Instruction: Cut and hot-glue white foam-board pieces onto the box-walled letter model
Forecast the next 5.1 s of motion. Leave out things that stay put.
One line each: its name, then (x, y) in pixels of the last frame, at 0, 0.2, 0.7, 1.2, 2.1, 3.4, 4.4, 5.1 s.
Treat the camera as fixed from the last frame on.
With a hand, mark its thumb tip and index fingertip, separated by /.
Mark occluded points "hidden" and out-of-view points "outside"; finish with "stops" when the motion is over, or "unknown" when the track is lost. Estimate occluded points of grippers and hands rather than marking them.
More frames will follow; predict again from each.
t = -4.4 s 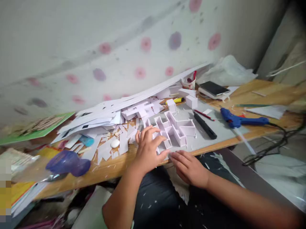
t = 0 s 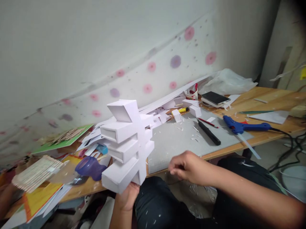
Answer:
white foam-board letter model: (128, 145) (129, 141) (145, 149) (142, 151) (140, 151) (148, 145) (150, 152) (145, 142)
left hand: (128, 173)/(124, 161) (131, 173)/(123, 160) (142, 181)/(142, 168) (142, 182)/(145, 173) (143, 182)/(146, 173) (145, 180)/(146, 171) (143, 186)/(144, 174) (145, 173)/(144, 164)
right hand: (173, 171)/(171, 176) (179, 173)/(177, 180) (168, 131)/(167, 127) (175, 126)/(177, 127) (179, 128)/(174, 130) (150, 189)/(137, 161) (161, 116)/(161, 123) (161, 157)/(158, 156)

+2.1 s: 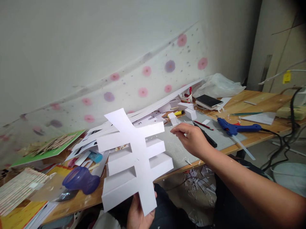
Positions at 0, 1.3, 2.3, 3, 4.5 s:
white foam-board letter model: (137, 159) (145, 152) (147, 159) (142, 148) (139, 149)
left hand: (140, 193)/(143, 183) (142, 191)/(143, 181) (140, 198)/(141, 184) (142, 183)/(140, 173) (135, 187)/(134, 175)
right hand: (176, 132)/(171, 135) (148, 202)/(133, 171) (158, 121)/(158, 128) (159, 165)/(156, 164) (177, 150)/(179, 154)

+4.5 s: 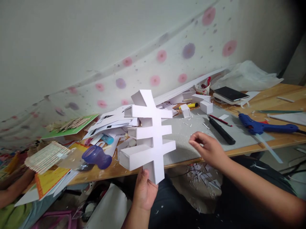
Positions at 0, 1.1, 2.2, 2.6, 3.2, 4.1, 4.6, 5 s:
white foam-board letter model: (150, 135) (150, 154) (135, 141) (127, 145) (132, 138) (132, 133) stops
black utility knife: (222, 131) (222, 131) (222, 131) (222, 131) (225, 113) (229, 113) stops
left hand: (145, 169)/(145, 158) (143, 185)/(147, 188) (129, 174)/(127, 163) (126, 174)/(126, 164) (131, 162)/(130, 151) (134, 157)/(133, 146) stops
right hand: (191, 141)/(193, 145) (187, 137)/(185, 113) (202, 138)/(197, 132) (195, 153)/(189, 146) (233, 120)/(229, 113) (213, 141)/(208, 131) (190, 141)/(186, 134) (187, 122)/(186, 116)

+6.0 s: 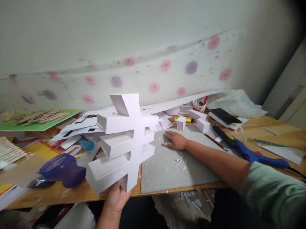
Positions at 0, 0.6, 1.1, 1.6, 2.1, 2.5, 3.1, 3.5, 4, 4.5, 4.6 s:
white foam-board letter model: (125, 141) (117, 136) (115, 133) (116, 132) (116, 132) (116, 132) (110, 132) stops
left hand: (118, 179)/(117, 161) (115, 176)/(115, 161) (115, 173)/(116, 158) (118, 169)/(117, 159) (117, 170)/(116, 158) (117, 174)/(116, 156) (115, 178)/(118, 156) stops
right hand: (164, 145)/(163, 136) (173, 178)/(159, 162) (172, 189)/(162, 161) (156, 212)/(141, 179) outside/(137, 218) outside/(170, 218) outside/(182, 224) (211, 186)/(206, 181) (210, 186)/(213, 186) (208, 185)/(208, 181) (209, 186)/(209, 184)

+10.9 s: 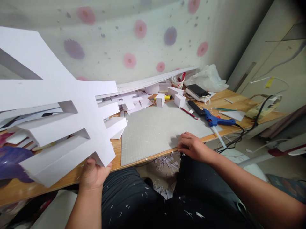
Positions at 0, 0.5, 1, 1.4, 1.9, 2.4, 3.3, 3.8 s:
white foam-board letter model: (72, 111) (73, 111) (76, 109) (81, 114) (136, 120) (145, 126) (147, 129) (147, 129)
left hand: (89, 159)/(88, 140) (89, 160)/(89, 140) (89, 160)/(91, 141) (94, 156)/(91, 139) (122, 151)/(115, 145) (135, 147)/(126, 146) (178, 183)/(176, 186) (157, 189)/(159, 187)
right hand: (179, 148)/(180, 150) (177, 175)/(174, 174) (150, 182)/(139, 174) (183, 162)/(174, 155) (191, 153)/(186, 148) (178, 193)/(182, 193) (181, 183)/(182, 185) (193, 145)/(187, 151)

